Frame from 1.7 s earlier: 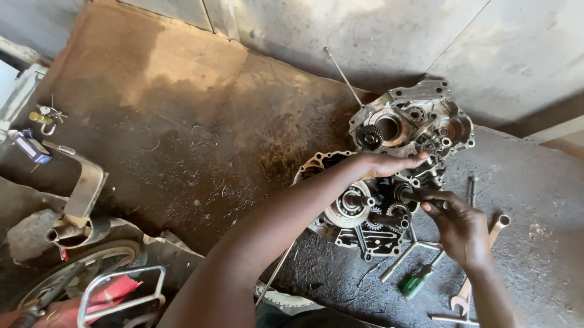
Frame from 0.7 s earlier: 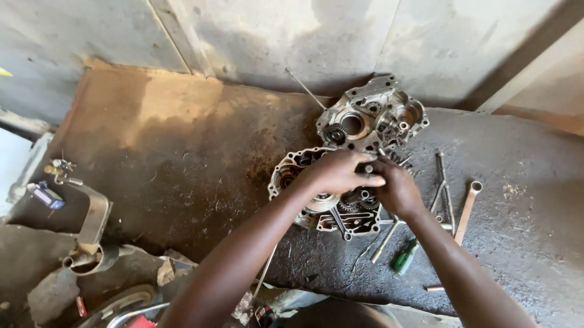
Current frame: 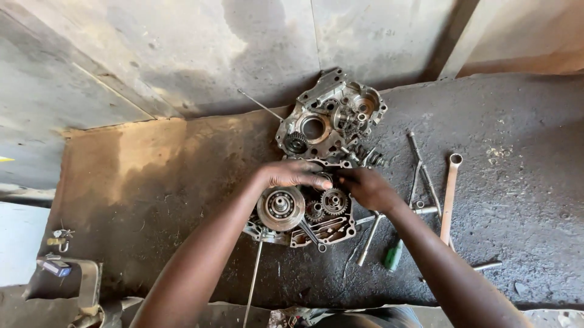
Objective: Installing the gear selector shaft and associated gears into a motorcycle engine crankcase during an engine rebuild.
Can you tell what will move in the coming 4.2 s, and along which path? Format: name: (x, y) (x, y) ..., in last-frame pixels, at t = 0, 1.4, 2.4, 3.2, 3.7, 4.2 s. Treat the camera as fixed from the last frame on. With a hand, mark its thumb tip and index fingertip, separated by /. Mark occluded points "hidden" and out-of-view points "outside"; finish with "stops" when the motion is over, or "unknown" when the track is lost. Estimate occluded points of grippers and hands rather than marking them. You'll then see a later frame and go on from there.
dark gear selector shaft with spring and arm: (327, 178) (324, 171) (321, 172) (324, 175) (325, 175) (357, 155)
left hand: (321, 183)/(315, 172) (321, 162)/(317, 173) (319, 160)/(317, 171) (330, 163)/(333, 165) (326, 157)/(326, 157) (354, 141)/(347, 143)
right hand: (338, 182)/(330, 179) (341, 175)/(333, 173) (339, 174)/(326, 166) (322, 181)/(327, 166) (320, 174)/(327, 170) (323, 162)/(330, 156)

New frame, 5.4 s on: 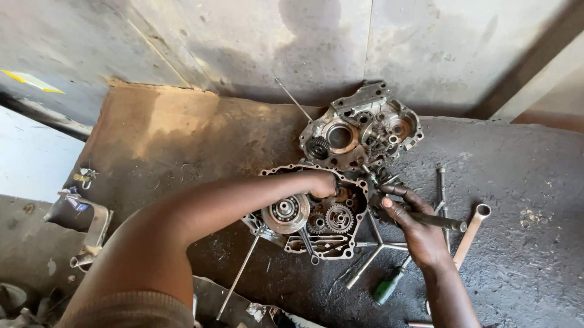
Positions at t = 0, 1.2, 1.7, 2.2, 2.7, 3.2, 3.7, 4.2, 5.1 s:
dark gear selector shaft with spring and arm: (418, 217) (420, 223) (418, 224) (419, 227) (418, 233) (419, 234) (421, 220) (355, 190) (327, 177)
left hand: (329, 193)/(332, 191) (319, 198)/(338, 201) (316, 196)/(335, 201) (315, 197)/(336, 198) (345, 196)/(334, 198) (338, 191)/(343, 194) (336, 176)/(335, 174) (308, 180)/(314, 172) (286, 146)/(306, 160)
right hand: (386, 199)/(385, 185) (386, 210)/(383, 194) (383, 211)/(380, 197) (385, 215)/(382, 198) (384, 219)/(381, 204) (387, 221)/(383, 206) (389, 207)/(383, 192) (321, 172)/(328, 150) (289, 179)/(294, 151)

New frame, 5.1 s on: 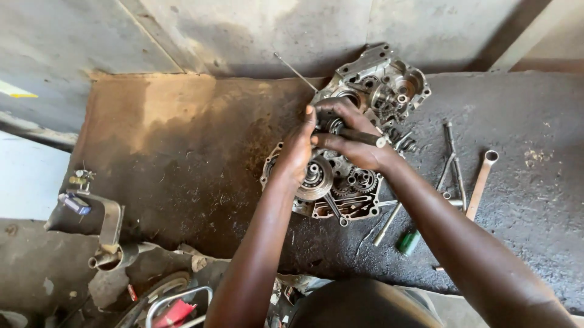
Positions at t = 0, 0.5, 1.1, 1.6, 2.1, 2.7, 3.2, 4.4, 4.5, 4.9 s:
dark gear selector shaft with spring and arm: (351, 134) (343, 128) (349, 131) (346, 144) (353, 150) (352, 149) (348, 151) (429, 166) (430, 167) (355, 99)
round toothed steel gear: (327, 115) (327, 115) (327, 115) (327, 115) (327, 115) (327, 115) (327, 115) (327, 104) (322, 100) (271, 141)
left hand: (312, 106)/(325, 123) (322, 100)/(325, 114) (339, 113)/(325, 133) (346, 146)/(346, 131) (345, 147)/(343, 135) (342, 142)/(335, 142) (337, 138)/(326, 146) (336, 114)/(331, 96) (329, 95)/(324, 88) (265, 129)/(271, 128)
right hand: (314, 141)/(315, 113) (316, 131)/(322, 104) (337, 147)/(336, 128) (342, 168)/(336, 153) (336, 176)/(333, 154) (327, 175)/(332, 155) (337, 176)/(329, 153) (399, 168)/(399, 135) (397, 166)/(397, 134) (341, 121)/(335, 94)

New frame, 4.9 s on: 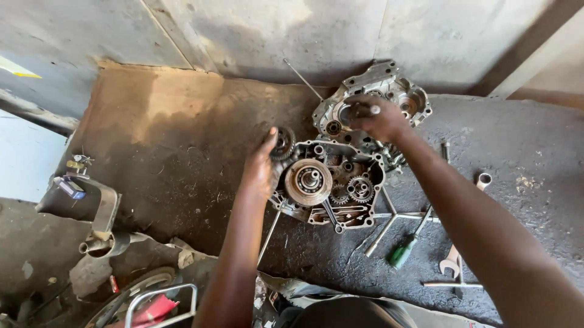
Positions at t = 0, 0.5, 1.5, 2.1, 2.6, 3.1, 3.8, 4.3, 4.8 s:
dark gear selector shaft with spring and arm: (364, 110) (344, 115) hidden hidden hidden hidden (345, 119) stops
round toothed steel gear: (279, 143) (270, 181) (312, 119) (267, 98) (279, 130) (290, 131) (341, 137) (364, 140) hidden
steel balancer shaft with counterweight: hidden hidden hidden hidden hidden hidden hidden (378, 102) (292, 100)
left hand: (276, 131)/(280, 130) (255, 173)/(258, 165) (271, 120)/(293, 108) (227, 131)/(249, 110) (264, 128)/(276, 108) (272, 118)/(281, 98) (310, 147)/(315, 133) (278, 151)/(287, 142) (283, 101)/(301, 105)
right hand: (349, 130)/(345, 104) (338, 132)/(332, 104) (292, 109)/(281, 101) (239, 109)/(243, 56) (254, 150)/(243, 116) (267, 126)/(251, 99) (344, 124)/(347, 104) (373, 120)/(379, 106) (289, 122)/(304, 103)

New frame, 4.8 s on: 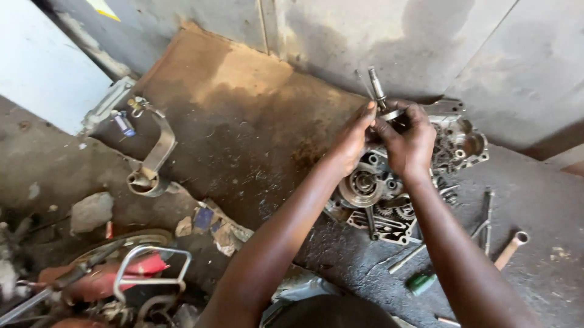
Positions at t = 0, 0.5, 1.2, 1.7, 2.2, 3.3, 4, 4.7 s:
steel balancer shaft with counterweight: (381, 100) (327, 120) (327, 154) (328, 162) stops
left hand: (377, 98)/(385, 108) (331, 128)/(332, 116) (336, 165)/(326, 155) (323, 163)/(325, 154) (327, 166)/(325, 155) (330, 170)/(323, 158) (335, 176)/(326, 153) (323, 165)/(333, 155)
right hand: (370, 120)/(389, 107) (320, 107)/(323, 108) (333, 156)/(337, 148) (334, 164)/(336, 155) (338, 162)/(339, 157) (342, 156)/(342, 159) (333, 160)/(337, 161) (331, 162)/(340, 168)

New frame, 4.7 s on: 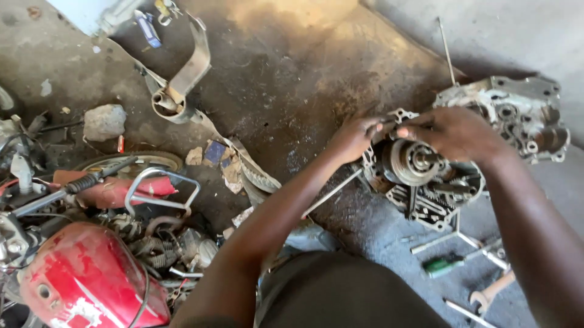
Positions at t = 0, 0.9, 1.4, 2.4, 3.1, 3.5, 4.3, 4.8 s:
steel balancer shaft with counterweight: (385, 128) (368, 130) (375, 129) (390, 128) (387, 126) (388, 126) (404, 131) (404, 131)
left hand: (377, 129)/(391, 119) (384, 124)/(380, 120) (398, 111)/(392, 111) (387, 125)/(379, 117) (391, 131)/(378, 116) (393, 124)/(357, 94) (414, 174)/(408, 115) (403, 107)/(411, 100)
right hand: (400, 129)/(402, 137) (359, 111)/(351, 75) (396, 120)/(401, 87) (413, 124)/(405, 125) (405, 129)/(402, 124) (398, 127)/(402, 123) (455, 149)/(465, 148) (389, 204)/(409, 200)

